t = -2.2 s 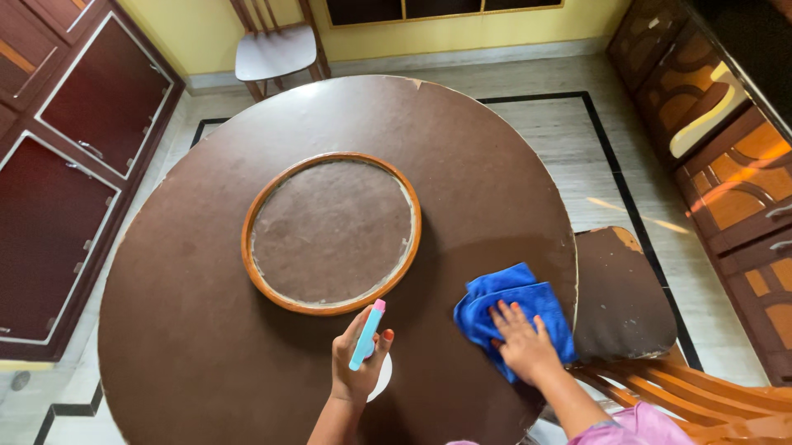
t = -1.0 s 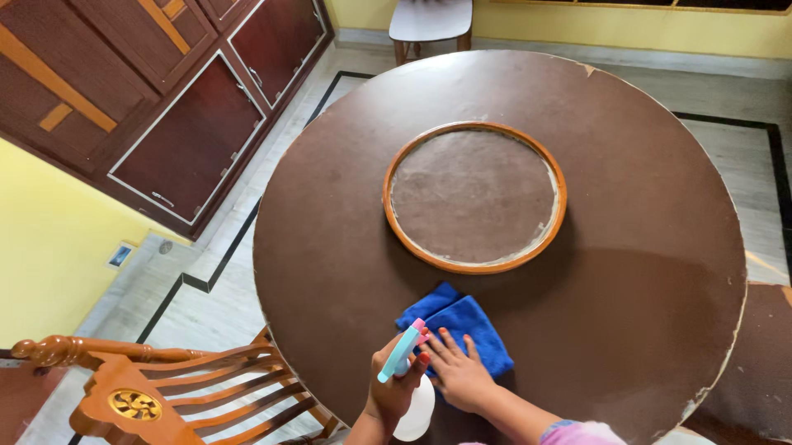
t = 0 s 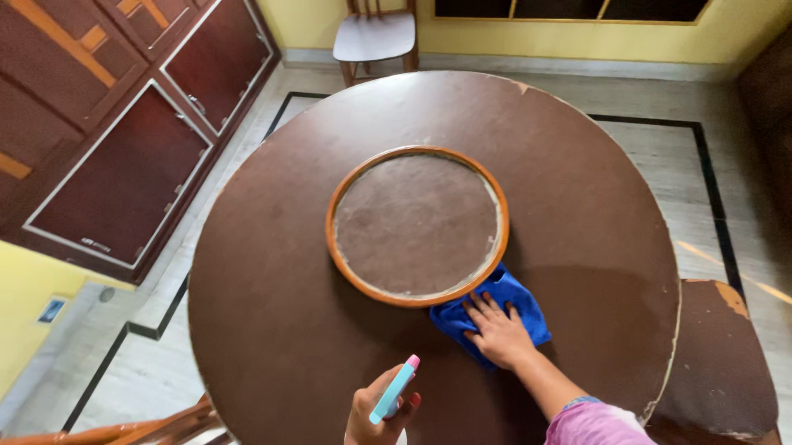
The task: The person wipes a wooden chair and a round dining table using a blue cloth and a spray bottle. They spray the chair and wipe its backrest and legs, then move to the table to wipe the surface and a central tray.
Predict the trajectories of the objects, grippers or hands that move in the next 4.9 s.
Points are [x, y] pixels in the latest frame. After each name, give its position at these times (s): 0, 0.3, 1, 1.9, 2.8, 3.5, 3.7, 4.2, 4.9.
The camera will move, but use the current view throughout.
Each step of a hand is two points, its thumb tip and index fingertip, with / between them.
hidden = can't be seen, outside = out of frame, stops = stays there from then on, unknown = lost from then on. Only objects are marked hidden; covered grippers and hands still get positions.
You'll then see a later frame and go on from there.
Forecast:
blue cloth: [493, 314] [511, 301] [646, 267] [536, 239] [546, 239] [637, 228] [628, 237] [557, 249] [589, 317]
white spray bottle with teal and pink head: [392, 402] [439, 379] [442, 366] [445, 344] [537, 253] [544, 254] [546, 257] [544, 271] [487, 341]
left hand: [416, 396]/[411, 364] [465, 368]/[454, 340] [467, 360]/[457, 330] [469, 338]/[459, 309] [564, 230]/[557, 214] [577, 232]/[567, 207] [579, 237]/[572, 209] [570, 252]/[570, 228] [504, 320]/[509, 293]
right hand: [467, 334]/[468, 301] [484, 314]/[484, 287] [614, 265]/[633, 248] [506, 259]/[507, 234] [512, 257]/[517, 236] [599, 228]/[622, 213] [587, 239]/[604, 221] [520, 282]/[520, 253] [561, 325]/[571, 299]

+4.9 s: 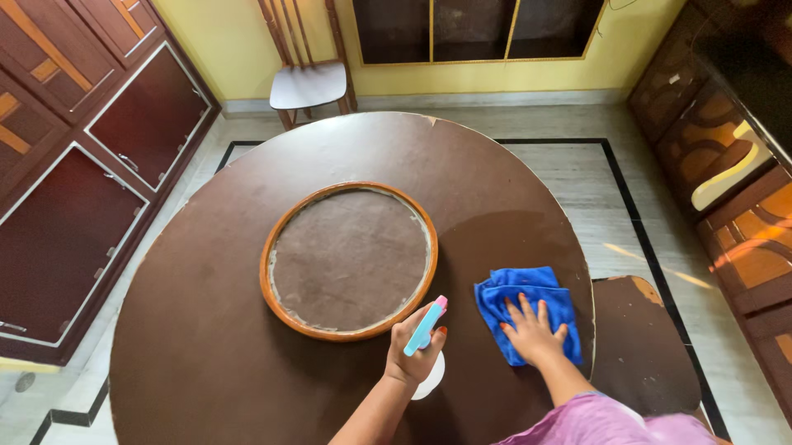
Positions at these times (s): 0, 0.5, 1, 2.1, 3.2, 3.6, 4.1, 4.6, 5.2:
blue cloth: [526, 314] [559, 334] [474, 339] [438, 440] [368, 384] [350, 365] [339, 420] outside [301, 424]
white spray bottle with teal and pink head: [426, 354] [397, 388] [362, 434] outside outside outside outside outside outside
left hand: [439, 331]/[440, 304] [411, 362]/[411, 333] [378, 411]/[374, 381] outside/[333, 432] outside outside outside outside outside
right hand: [502, 327]/[508, 300] [527, 338]/[540, 314] [442, 354]/[452, 324] outside [347, 416]/[341, 378] [331, 388]/[324, 353] outside/[311, 436] outside outside

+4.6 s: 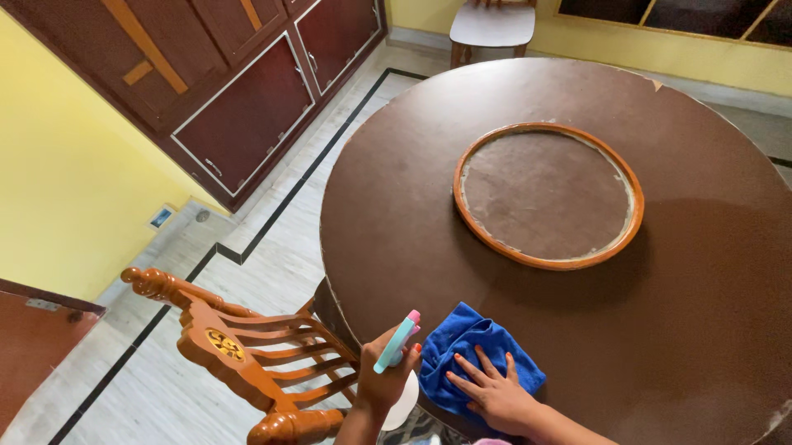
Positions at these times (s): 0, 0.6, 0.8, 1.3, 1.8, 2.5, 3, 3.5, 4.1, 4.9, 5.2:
blue cloth: [478, 362] [465, 316] [467, 300] [477, 276] [457, 317] [419, 368] [418, 360] [402, 332] [453, 276] [441, 271] [401, 291]
white spray bottle with teal and pink head: [397, 371] [394, 386] [392, 400] [388, 423] [388, 432] [390, 422] [390, 415] [390, 396] [396, 381] [386, 384] [386, 384]
left hand: [416, 347]/[412, 317] [415, 364]/[414, 333] [410, 383]/[407, 352] [399, 420]/[397, 393] [397, 418]/[395, 391] [396, 420]/[392, 400] [396, 410]/[396, 380] [398, 374]/[397, 345] [407, 354]/[402, 330] [387, 352]/[381, 322] [387, 355]/[382, 327]
right hand: [471, 409]/[449, 376] [458, 353]/[439, 324] [459, 335]/[443, 306] [466, 300]/[457, 272] [451, 352]/[434, 324] [414, 417]/[399, 387] [408, 403]/[393, 374] [399, 375]/[382, 347] [443, 304]/[435, 277] [429, 306]/[420, 274] [393, 334]/[379, 302]

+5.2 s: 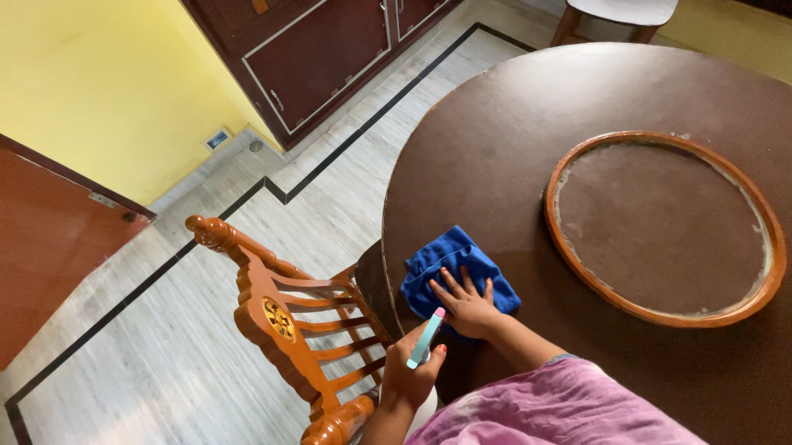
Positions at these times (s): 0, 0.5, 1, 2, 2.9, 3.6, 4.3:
blue cloth: [458, 278] [452, 279] [520, 272] [507, 293] stops
white spray bottle with teal and pink head: [423, 367] [419, 363] [449, 316] [435, 306] stops
left hand: [440, 348]/[439, 316] [436, 344]/[434, 313] [472, 298]/[458, 264] [444, 276]/[429, 200] [343, 285]/[313, 214] [301, 297]/[267, 232] [281, 299]/[248, 238]
right hand: [439, 319]/[431, 283] [441, 315]/[429, 281] [496, 294]/[500, 261] [497, 235]/[516, 196] [404, 215]/[414, 160] [346, 238]/[343, 186] [332, 243]/[330, 194]

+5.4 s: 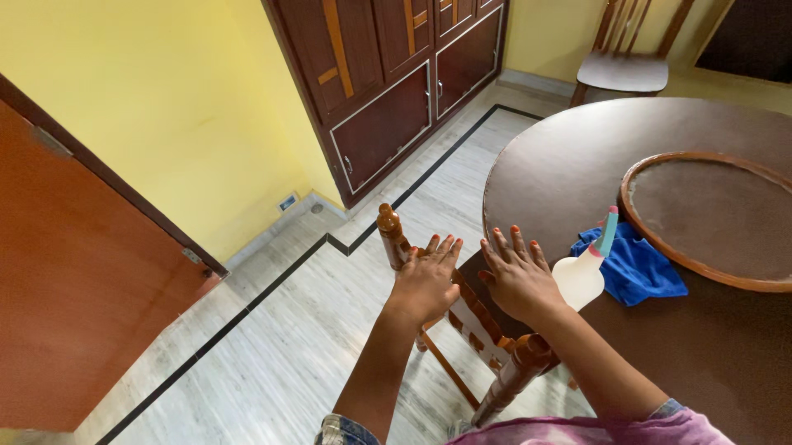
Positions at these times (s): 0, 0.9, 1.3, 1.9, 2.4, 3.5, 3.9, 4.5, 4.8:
carved wooden chair with gold emblem: [468, 321] [466, 325] [470, 325] [471, 323] [465, 329] [408, 357] [387, 362] [360, 375] [341, 388]
left hand: [453, 288]/[459, 239] [450, 294]/[476, 264] [451, 289]/[474, 273] [452, 282]/[462, 276] [441, 287]/[452, 279] [353, 322]/[361, 310] [317, 322]/[323, 316] [264, 324]/[275, 317] [225, 340]/[247, 318]
right hand: [484, 275]/[485, 240] [459, 307]/[471, 273] [458, 309]/[468, 301] [477, 318]/[472, 276] [467, 323]/[462, 285] [370, 357]/[375, 324] [331, 363]/[339, 336] [270, 369]/[286, 329] [241, 368]/[261, 344]

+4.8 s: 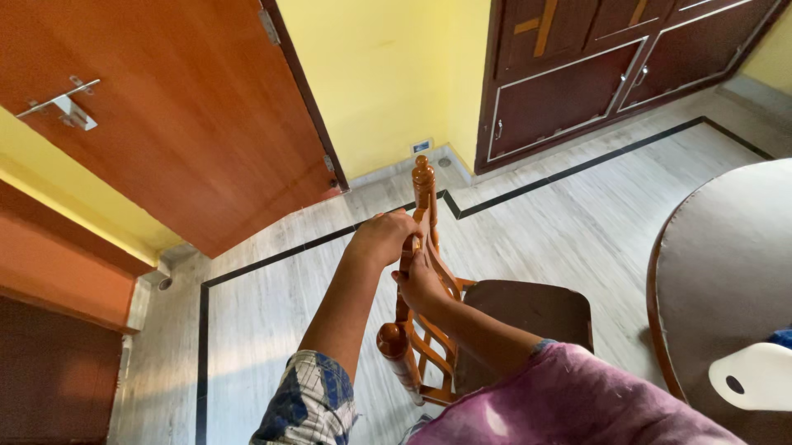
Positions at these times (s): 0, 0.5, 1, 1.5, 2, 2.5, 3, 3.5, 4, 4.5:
blue cloth: [781, 337] [781, 337] [781, 337] [781, 337] [781, 337] [781, 337] [781, 337] outside outside [789, 366]
white spray bottle with teal and pink head: [755, 377] [755, 377] [755, 377] [755, 377] [755, 377] [755, 377] [755, 377] [755, 377] outside [780, 363]
carved wooden chair with gold emblem: [464, 331] [439, 319] [449, 302] stops
left hand: [399, 243]/[420, 234] [399, 245]/[400, 208] [417, 256]/[403, 211] [452, 271]/[439, 224] [526, 284]/[522, 237] [617, 295]/[621, 245] [720, 322]/[730, 267] [767, 349]/[773, 280] [772, 348]/[778, 294] [755, 374]/[760, 320]
right hand: [394, 272]/[411, 262] [386, 271]/[394, 235] [429, 283]/[437, 231] [480, 298]/[489, 249] [549, 308]/[561, 263] [630, 309]/[652, 260] outside [784, 338]/outside [737, 375]/[773, 345] [748, 385]/[755, 340]

